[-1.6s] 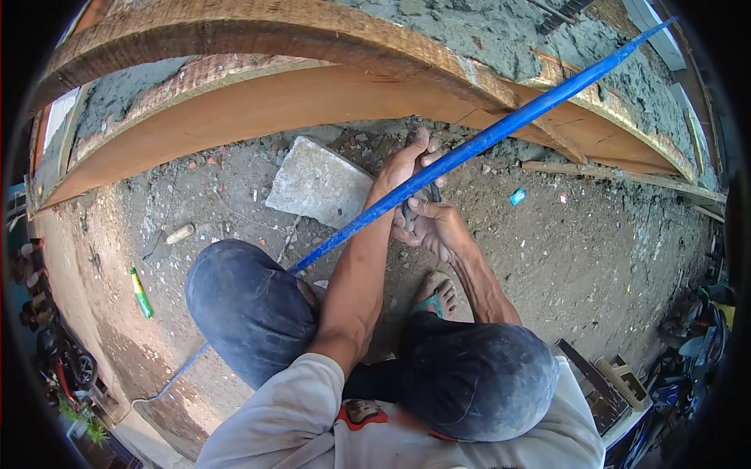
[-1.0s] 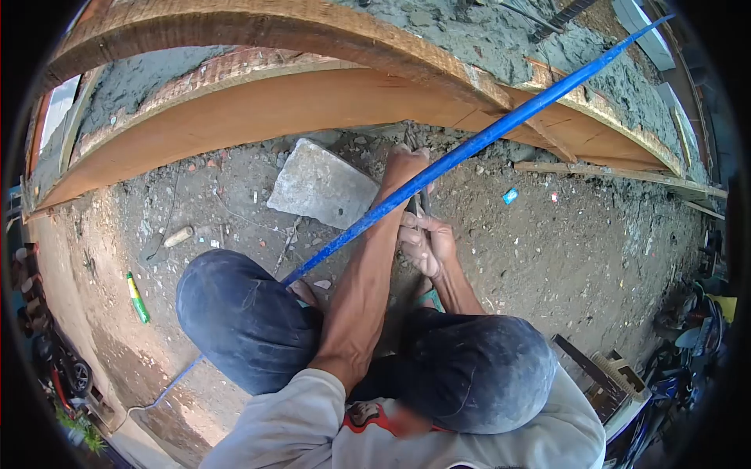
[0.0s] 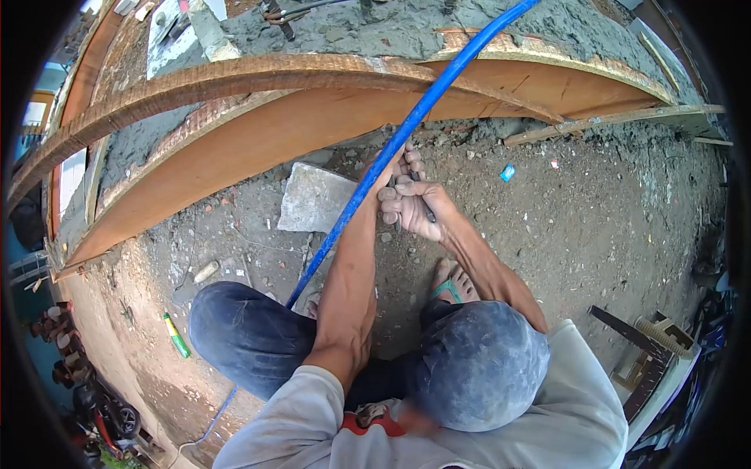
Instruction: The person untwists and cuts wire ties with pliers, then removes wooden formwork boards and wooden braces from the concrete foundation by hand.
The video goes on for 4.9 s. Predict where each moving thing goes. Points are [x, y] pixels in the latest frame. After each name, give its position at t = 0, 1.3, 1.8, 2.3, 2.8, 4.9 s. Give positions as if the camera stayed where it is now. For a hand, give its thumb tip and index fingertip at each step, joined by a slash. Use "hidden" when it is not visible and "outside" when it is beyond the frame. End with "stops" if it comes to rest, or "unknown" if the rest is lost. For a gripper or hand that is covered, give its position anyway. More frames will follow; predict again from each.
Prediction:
pliers with black and yellow handles: [411, 182] [410, 185] [404, 187] [401, 176] [401, 179] [457, 263]
left hand: [403, 142]/[409, 149] [415, 150]/[419, 152] [387, 144]/[402, 161] [369, 126]/[374, 141] [388, 132]/[402, 149] [366, 125]/[374, 135]
right hand: [406, 186]/[398, 176] [412, 203]/[406, 194] [409, 205]/[396, 190] [411, 180]/[400, 187] [406, 195]/[384, 189] [463, 284]/[461, 269]

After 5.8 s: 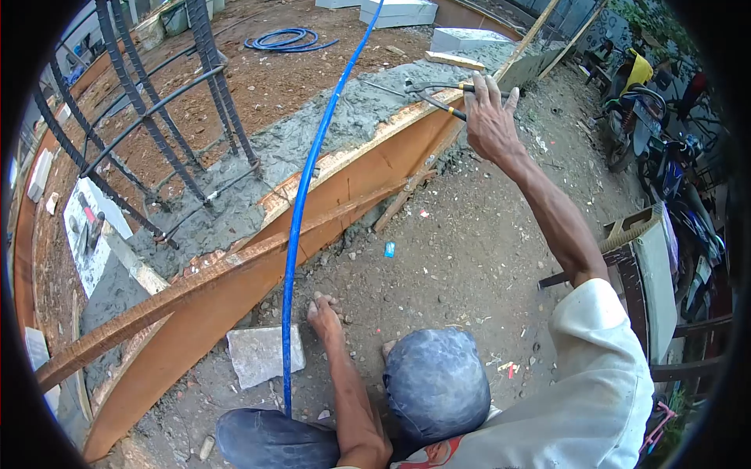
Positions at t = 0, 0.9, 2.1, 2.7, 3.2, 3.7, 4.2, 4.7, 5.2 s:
pliers with black and yellow handles: [452, 97] [453, 256] [460, 161] [463, 186] [472, 313] [563, 259] [493, 175] [465, 168] [457, 162]
left hand: [317, 294]/[330, 300] [332, 287]/[333, 292] [317, 300]/[319, 302] [360, 235]/[362, 241] [376, 315]/[374, 313] [461, 389]/[449, 385] [466, 168]/[464, 180] [462, 166]/[458, 160] [461, 160]/[456, 152]
right hand: [479, 111]/[475, 92] [455, 274]/[453, 277] [466, 172]/[468, 167] [469, 202]/[465, 200] [477, 333]/[469, 330] [579, 275]/[575, 276] [505, 183]/[494, 183] [478, 171]/[472, 173] [470, 160]/[468, 170]

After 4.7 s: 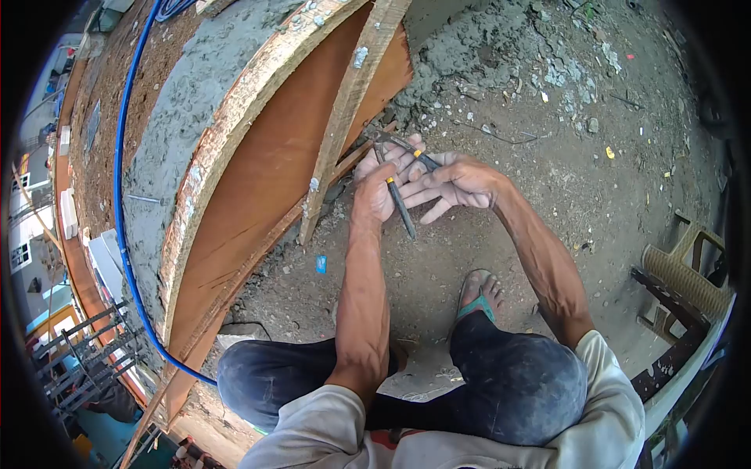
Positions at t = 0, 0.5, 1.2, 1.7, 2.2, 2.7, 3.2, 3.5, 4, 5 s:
pliers with black and yellow handles: [402, 168] [394, 149] [404, 148] [408, 161] [405, 142] [429, 153] [521, 200] [499, 206] [482, 207] [426, 228]
piece of tie wire: hidden hidden hidden hidden hidden [376, 144] [452, 152] [453, 155] hidden hidden
left hand: [397, 162]/[401, 139] [395, 150]/[396, 123] [405, 129]/[411, 112] [388, 113]/[400, 132] [352, 122]/[379, 129] [344, 129]/[356, 146] [386, 128]/[412, 132] [438, 133]/[458, 135] outside [185, 67]/[143, 48]
right hand: [426, 180]/[416, 180] [424, 139]/[425, 153] [423, 141]/[423, 150] [414, 170]/[429, 151] [445, 164]/[446, 148] [459, 206]/[452, 197] [536, 243]/[534, 224] [518, 253]/[503, 229] [502, 244]/[488, 212] [402, 261]/[405, 223]

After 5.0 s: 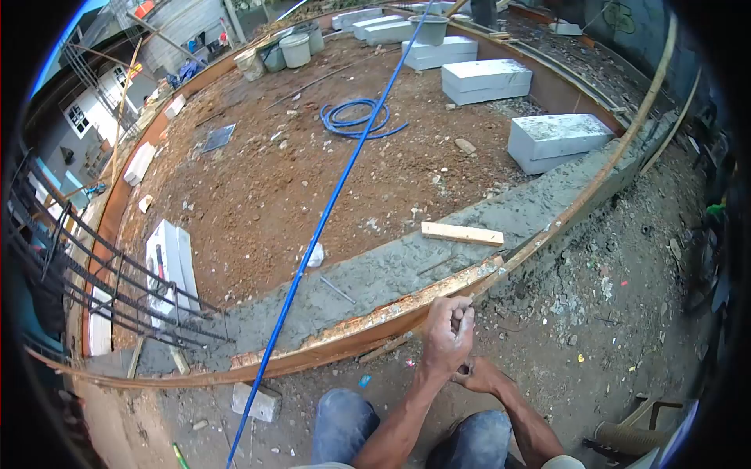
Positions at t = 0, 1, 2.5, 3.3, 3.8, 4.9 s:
pliers with black and yellow handles: [465, 368] hidden [431, 408] [237, 377] [236, 382] [216, 378]
left hand: [468, 310]/[466, 302] [211, 389]/[208, 377] outside outside stops
right hand: [452, 377]/[455, 365] [360, 374]/[365, 369] [427, 416]/[427, 424] [232, 389]/[239, 381] [228, 394]/[231, 403] [207, 386]/[204, 389]

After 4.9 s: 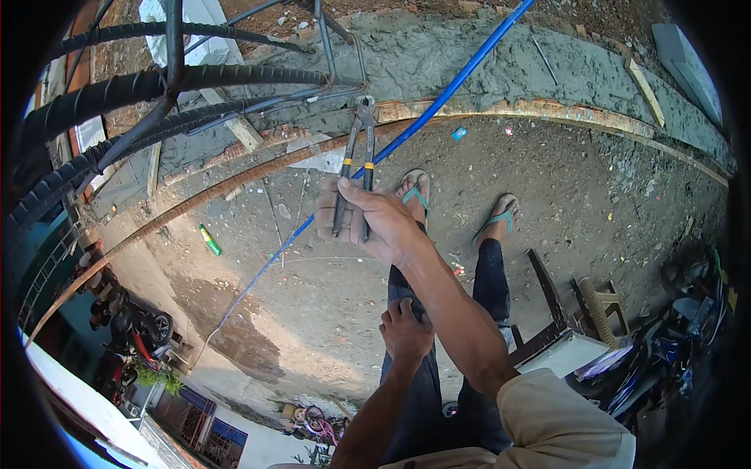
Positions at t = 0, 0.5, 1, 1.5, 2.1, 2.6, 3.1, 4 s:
pliers with black and yellow handles: [358, 158] [393, 147] [416, 179] [414, 211] [573, 247] hidden hidden hidden
left hand: [426, 319]/[407, 301] [425, 318]/[406, 302] [425, 313]/[406, 298] [430, 318]/[410, 303] [435, 324]/[414, 306] [421, 350]/[411, 335] [361, 355]/[358, 344] [465, 208]/[458, 203]
right hand: [347, 178]/[329, 181] [384, 200]/[402, 198] [420, 201]/[430, 192] [418, 238]/[419, 219] [604, 294]/[581, 282] unknown

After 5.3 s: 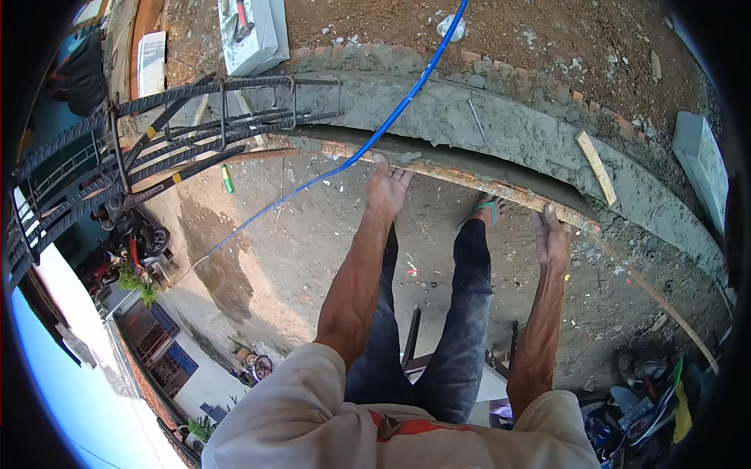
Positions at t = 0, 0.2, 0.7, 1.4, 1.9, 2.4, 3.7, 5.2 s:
orange plywood formwork board: [381, 161] [379, 153] [354, 165] [373, 154] [393, 172] [415, 167] [303, 146] [268, 145]
long brown wooden brace: [128, 182] [111, 191] [107, 196] [104, 203] [108, 199] [140, 191] [148, 144] [139, 188]
long pale wooden brace: [645, 287] [644, 276] [671, 310] [674, 320] [687, 341] [680, 360] hidden hidden
thin wooden cross slat: [201, 110] [197, 119] [185, 111] [178, 132] [190, 122] [187, 127] [241, 79] [280, 106]
short wooden cross slat: [248, 111] [249, 105] [247, 114] [244, 125] [255, 114] [269, 119] [326, 50] [333, 99]
left hand: [377, 155]/[393, 154] [377, 150]/[393, 148] [339, 167]/[361, 156] [346, 150]/[346, 151] [398, 173]/[388, 180] [387, 168]/[389, 172] [355, 194]/[377, 190] [179, 140]/[191, 140]
right hand: [549, 208]/[554, 200] [552, 203]/[556, 195] [569, 236]/[564, 220] [573, 228]/[568, 221] [622, 263]/[619, 244] [626, 266]/[604, 265] [246, 165]/[240, 135] [228, 151]/[227, 142]

